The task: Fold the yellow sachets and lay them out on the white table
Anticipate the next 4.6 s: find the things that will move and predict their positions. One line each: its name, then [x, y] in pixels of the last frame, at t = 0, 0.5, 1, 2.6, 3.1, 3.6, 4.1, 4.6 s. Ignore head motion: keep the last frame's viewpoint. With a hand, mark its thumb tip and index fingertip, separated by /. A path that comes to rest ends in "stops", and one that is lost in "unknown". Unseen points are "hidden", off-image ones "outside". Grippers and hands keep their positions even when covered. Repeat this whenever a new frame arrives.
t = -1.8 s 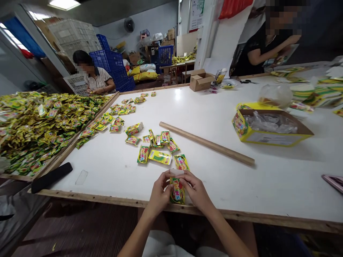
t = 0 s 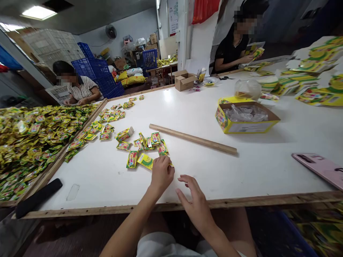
small yellow-green packet: [170, 164] [171, 187] [171, 188] hidden hidden hidden hidden hidden
small yellow-green packet: [146, 161] [146, 161] [146, 161] [162, 187] [166, 190] [165, 191] [165, 191] hidden
left hand: [169, 166]/[173, 165] [168, 180]/[165, 176] [168, 180]/[170, 176] [158, 170]/[162, 172] [166, 183]/[166, 180] [165, 182]/[166, 180] [164, 180]/[165, 179] [150, 169]/[144, 160]
right hand: [180, 187]/[177, 180] [177, 182]/[182, 175] [177, 174]/[176, 175] [206, 186]/[205, 176] [173, 179]/[171, 178] [171, 182]/[169, 181] [170, 179]/[169, 179] unknown

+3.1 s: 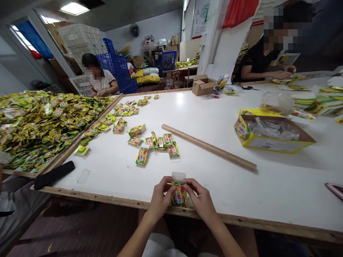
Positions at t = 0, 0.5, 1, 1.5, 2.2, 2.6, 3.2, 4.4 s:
small yellow-green packet: [142, 156] [142, 156] [142, 156] [142, 156] [180, 193] [180, 194] [180, 195] hidden
left hand: [177, 186]/[176, 183] [176, 185]/[177, 184] [175, 183]/[176, 182] [160, 169]/[156, 159] [181, 190]/[172, 175] [179, 186]/[180, 183] [179, 182]/[180, 180] [178, 172]/[178, 159]

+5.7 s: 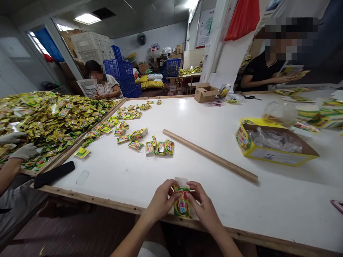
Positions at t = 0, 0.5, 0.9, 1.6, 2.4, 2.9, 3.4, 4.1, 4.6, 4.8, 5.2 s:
small yellow-green packet: [150, 148] [150, 148] [150, 148] [150, 148] [150, 148] [149, 148] [155, 166] [175, 199] stops
left hand: [178, 193]/[180, 189] [181, 192]/[178, 182] [180, 191]/[180, 191] [181, 188]/[181, 187] [180, 191]/[183, 191] [155, 155]/[148, 147] [150, 174]/[151, 161] [174, 191]/[174, 186] [176, 188]/[177, 188] stops
right hand: [187, 191]/[187, 183] [185, 186]/[187, 183] [184, 188]/[183, 189] [185, 187]/[184, 188] [184, 196]/[182, 191] unknown

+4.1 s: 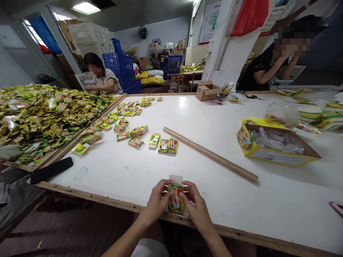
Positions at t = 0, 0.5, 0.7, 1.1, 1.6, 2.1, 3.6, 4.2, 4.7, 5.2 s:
small yellow-green packet: [173, 146] [173, 146] [173, 146] [173, 146] [173, 146] [179, 152] [180, 198] hidden hidden hidden
small yellow-green packet: [140, 131] [140, 131] [140, 131] [140, 131] [140, 131] [140, 131] [140, 131] [140, 131] [140, 131] [147, 142]
left hand: [174, 190]/[174, 184] [177, 187]/[178, 187] [178, 187]/[178, 186] [177, 188]/[179, 188] [169, 162]/[169, 157] [176, 156]/[172, 146] [177, 185]/[177, 185] [163, 173]/[164, 166] [141, 131]/[138, 124] [145, 147]/[144, 139]

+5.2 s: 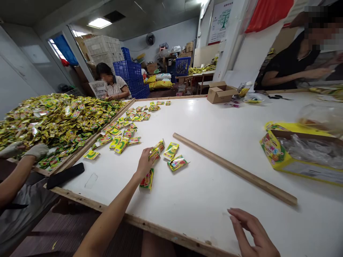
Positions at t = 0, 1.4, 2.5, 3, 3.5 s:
small yellow-green packet: [147, 178] [147, 178] [157, 182] [188, 212] [192, 222]
small yellow-green packet: [157, 150] [201, 227] hidden hidden hidden
left hand: [154, 155]/[154, 147] [196, 205]/[196, 205] [155, 191]/[153, 175] [176, 210]/[181, 195] [190, 213]/[189, 205]

